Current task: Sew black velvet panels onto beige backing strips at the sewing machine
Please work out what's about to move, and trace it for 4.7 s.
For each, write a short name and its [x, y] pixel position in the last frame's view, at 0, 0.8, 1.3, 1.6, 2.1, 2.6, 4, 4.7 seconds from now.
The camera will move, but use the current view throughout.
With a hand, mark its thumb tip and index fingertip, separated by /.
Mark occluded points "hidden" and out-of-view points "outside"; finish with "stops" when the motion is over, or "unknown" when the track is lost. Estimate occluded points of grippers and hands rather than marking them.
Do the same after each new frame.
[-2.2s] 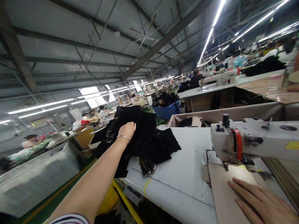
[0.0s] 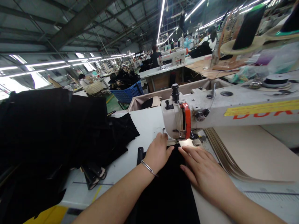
black velvet panel with zipper: [168, 190] [171, 192] [165, 182] [168, 193] [163, 182] [161, 161] [157, 130] [157, 124]
beige backing piece: [203, 202] [205, 200] [199, 176] [203, 189] [199, 178] [194, 163] [185, 145] [186, 143]
left hand: [172, 147]/[170, 142] [178, 163]/[181, 154] [185, 207]/[189, 185] outside outside/[194, 220] [181, 203]/[191, 201] [175, 154]/[180, 154] [174, 145]/[178, 145]
right hand: [184, 167]/[180, 150] [185, 166]/[181, 151] [196, 192]/[187, 173] outside/[195, 205] [210, 222]/[197, 199] [209, 207]/[194, 187] [190, 165]/[182, 155] [188, 157]/[181, 145]

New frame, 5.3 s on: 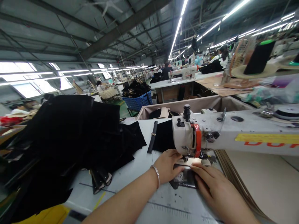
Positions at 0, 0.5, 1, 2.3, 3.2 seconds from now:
black velvet panel with zipper: [163, 136] [163, 142] [161, 162] [154, 169] [166, 118]
beige backing piece: [191, 162] [187, 172] [187, 192] [178, 178] [164, 123]
left hand: [184, 168]/[185, 158] [182, 177]/[172, 167] [173, 217]/[171, 195] [177, 204]/[173, 202] [158, 142]/[159, 148]
right hand: [198, 178]/[191, 167] [198, 179]/[191, 171] [196, 180]/[189, 173] [194, 194]/[185, 181] [194, 184]/[185, 180]

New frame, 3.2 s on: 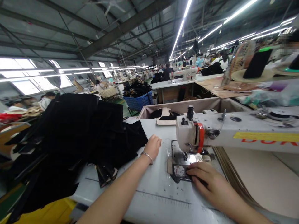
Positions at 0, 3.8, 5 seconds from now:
black velvet panel with zipper: hidden [72, 122] [163, 203]
beige backing piece: [266, 177] [191, 188] [205, 218]
left hand: [161, 141]/[161, 147] [74, 117]/[76, 112] [170, 161]/[170, 159]
right hand: [195, 179]/[187, 176] [194, 190]/[189, 172] [195, 179]/[188, 166]

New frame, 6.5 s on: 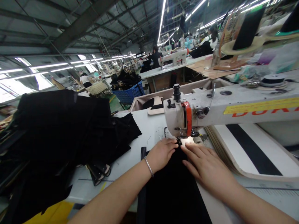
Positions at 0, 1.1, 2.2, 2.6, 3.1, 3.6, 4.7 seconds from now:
black velvet panel with zipper: [172, 190] [169, 180] [162, 146] [161, 139] [159, 133] [158, 125] [156, 122]
beige backing piece: [210, 202] [198, 170] [193, 152] [191, 148] [189, 144] [187, 142] [183, 143]
left hand: [175, 151]/[180, 147] [187, 193]/[192, 172] [184, 179]/[189, 176] [181, 169]/[186, 166] [178, 158]/[184, 156] [177, 146]/[180, 147] [178, 146]/[179, 141]
right hand: [187, 163]/[183, 149] [210, 211]/[195, 189] [203, 190]/[191, 172] [198, 181]/[187, 165] [192, 169]/[185, 155] [188, 158]/[183, 146] [192, 157]/[185, 147]

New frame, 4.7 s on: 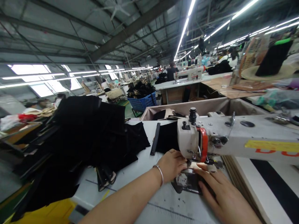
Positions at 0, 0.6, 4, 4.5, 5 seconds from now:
black velvet panel with zipper: hidden hidden [73, 117] [77, 114] [84, 119]
left hand: [187, 168]/[189, 162] [168, 149]/[171, 140] [95, 136]/[97, 127] [87, 113]/[89, 110] [76, 113]/[82, 110]
right hand: [203, 185]/[195, 170] [214, 206]/[200, 192] unknown

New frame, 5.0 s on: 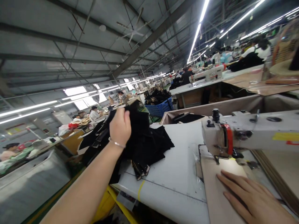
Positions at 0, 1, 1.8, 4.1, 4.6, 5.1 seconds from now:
black velvet panel with zipper: [131, 121] [207, 212] [211, 211] [200, 180] [198, 166] [197, 154]
beige backing piece: hidden outside outside [243, 193] [240, 183] [234, 172]
left hand: [129, 117]/[130, 115] [212, 168]/[213, 166] [221, 180]/[222, 174] outside [227, 213]/[236, 217] [221, 188]/[228, 192]

